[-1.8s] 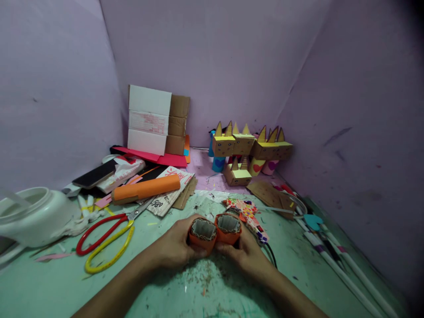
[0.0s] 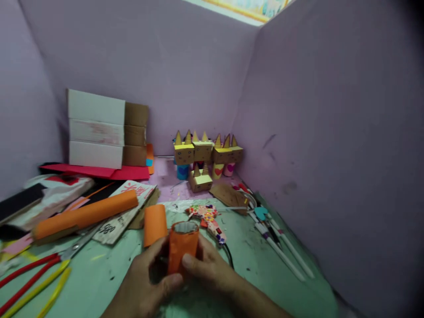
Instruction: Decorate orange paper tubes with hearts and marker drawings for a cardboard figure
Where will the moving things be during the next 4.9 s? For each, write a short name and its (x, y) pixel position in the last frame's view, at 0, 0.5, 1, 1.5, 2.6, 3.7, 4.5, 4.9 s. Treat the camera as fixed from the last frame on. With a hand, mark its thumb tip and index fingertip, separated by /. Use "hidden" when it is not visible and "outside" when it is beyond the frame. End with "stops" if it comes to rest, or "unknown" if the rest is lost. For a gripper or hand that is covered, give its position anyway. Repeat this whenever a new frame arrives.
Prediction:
orange paper tube: (182, 250) (181, 250) (179, 250) (178, 250) (179, 255) (178, 250) (178, 259) (180, 259)
blue paper heart: (261, 213) (261, 213) (272, 208) (190, 259) (188, 265) (178, 256) stops
right hand: (189, 267)/(173, 236) (265, 210)/(266, 202) (262, 209)/(260, 210) (189, 243)/(190, 252) (189, 244)/(195, 256) (184, 243)/(188, 251) unknown

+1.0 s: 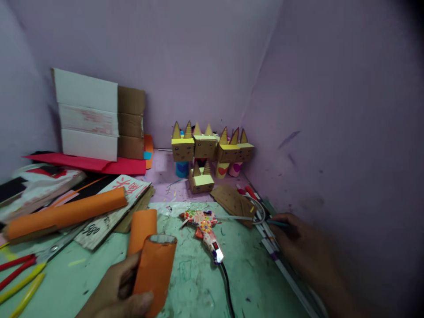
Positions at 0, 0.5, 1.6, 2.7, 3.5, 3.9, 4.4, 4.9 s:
orange paper tube: (157, 276) (156, 275) (153, 289) (156, 274) (155, 287) (156, 288) (154, 289) (157, 272)
blue paper heart: (282, 224) (167, 294) (163, 306) (157, 281) (154, 282) (156, 283) (158, 283) (156, 277)
right hand: (269, 224)/(266, 224) (167, 274)/(169, 285) (164, 282)/(174, 292) (165, 267)/(169, 276) unknown

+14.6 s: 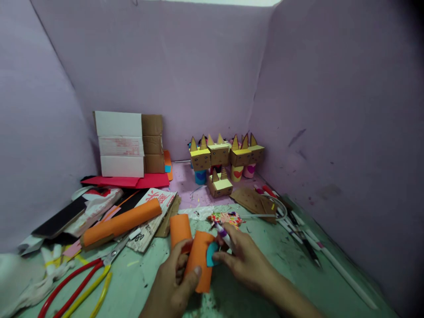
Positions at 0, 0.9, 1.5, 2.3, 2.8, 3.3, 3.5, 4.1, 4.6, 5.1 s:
orange paper tube: (200, 261) (195, 261) (199, 261) (194, 269) (197, 262) (195, 265) stops
blue paper heart: (212, 254) (193, 262) (191, 259) (195, 263) (195, 258) (194, 261) (195, 262) (194, 264) (194, 265) (194, 261)
white marker with purple tip: (227, 238) (224, 235) (223, 240) (222, 241) (219, 236) (217, 239) (219, 239) (224, 253) (222, 238) (221, 237)
left hand: (200, 263)/(195, 242) (199, 263)/(201, 238) (199, 268)/(203, 256) (201, 265)/(206, 252) (198, 263)/(202, 241) (197, 254)/(205, 244) (199, 258)/(205, 244) (199, 277)/(201, 242) (200, 270)/(209, 244) (200, 266)/(209, 244)
right hand: (218, 259)/(219, 250) (200, 254)/(205, 230) (197, 248)/(204, 226) (200, 244)/(206, 249) (197, 252)/(198, 242) (192, 259)/(195, 241) (195, 259)/(198, 240) (202, 273)/(193, 258) (196, 263)/(201, 244) (196, 256)/(197, 245)

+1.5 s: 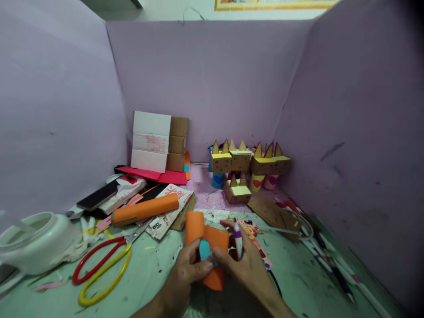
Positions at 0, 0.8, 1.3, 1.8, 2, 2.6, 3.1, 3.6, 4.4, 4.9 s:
orange paper tube: (215, 257) (209, 263) (213, 257) (210, 259) (212, 261) (213, 259) (212, 264) (212, 262) (211, 263) (206, 265)
blue paper heart: (207, 253) (211, 257) (211, 253) (210, 256) (210, 257) (210, 258) (209, 259) (209, 255) (209, 259) (208, 262)
white marker with purple tip: (238, 243) (239, 242) (236, 238) (233, 240) (235, 241) (240, 254) (238, 240) (238, 239) (236, 239) (242, 236)
left hand: (215, 262)/(219, 254) (217, 260)/(221, 251) (214, 258)/(218, 239) (213, 249)/(220, 243) (215, 254)/(220, 243) (214, 272)/(216, 241) (215, 264)/(224, 244) (216, 261)/(225, 243) (217, 260)/(224, 245) (215, 253)/(217, 257)
right hand: (213, 244)/(220, 227) (217, 240)/(222, 247) (213, 247)/(213, 241) (209, 253)/(210, 238) (210, 254)/(214, 238) (217, 269)/(209, 251) (212, 258)/(216, 243) (212, 251)/(212, 242) (212, 252)/(216, 242) (224, 235)/(222, 236)

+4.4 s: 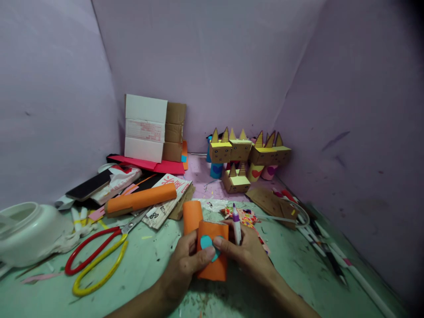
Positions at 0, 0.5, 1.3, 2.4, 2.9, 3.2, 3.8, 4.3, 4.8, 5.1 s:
orange paper tube: (212, 251) (207, 253) (212, 254) (211, 242) stops
white marker with purple tip: (237, 227) (244, 224) (253, 226) (246, 236) (239, 238) (240, 241) (235, 237) (237, 233) (239, 231) (242, 229)
left hand: (218, 248)/(225, 232) (216, 241)/(217, 245) (220, 242)/(221, 245) (220, 248)/(220, 247) (218, 247)/(221, 247) (222, 250)/(220, 249) (220, 245)/(221, 247) (219, 242)/(221, 247) (219, 245)/(218, 249) (221, 241)/(220, 241)
right hand: (212, 240)/(215, 230) (225, 223)/(222, 224) (251, 212)/(242, 203) (225, 239)/(221, 239) (219, 239)/(218, 243) (215, 245)/(218, 245) (211, 239)/(212, 247) (215, 232)/(215, 240) (217, 230)/(218, 238) (220, 230)/(218, 236)

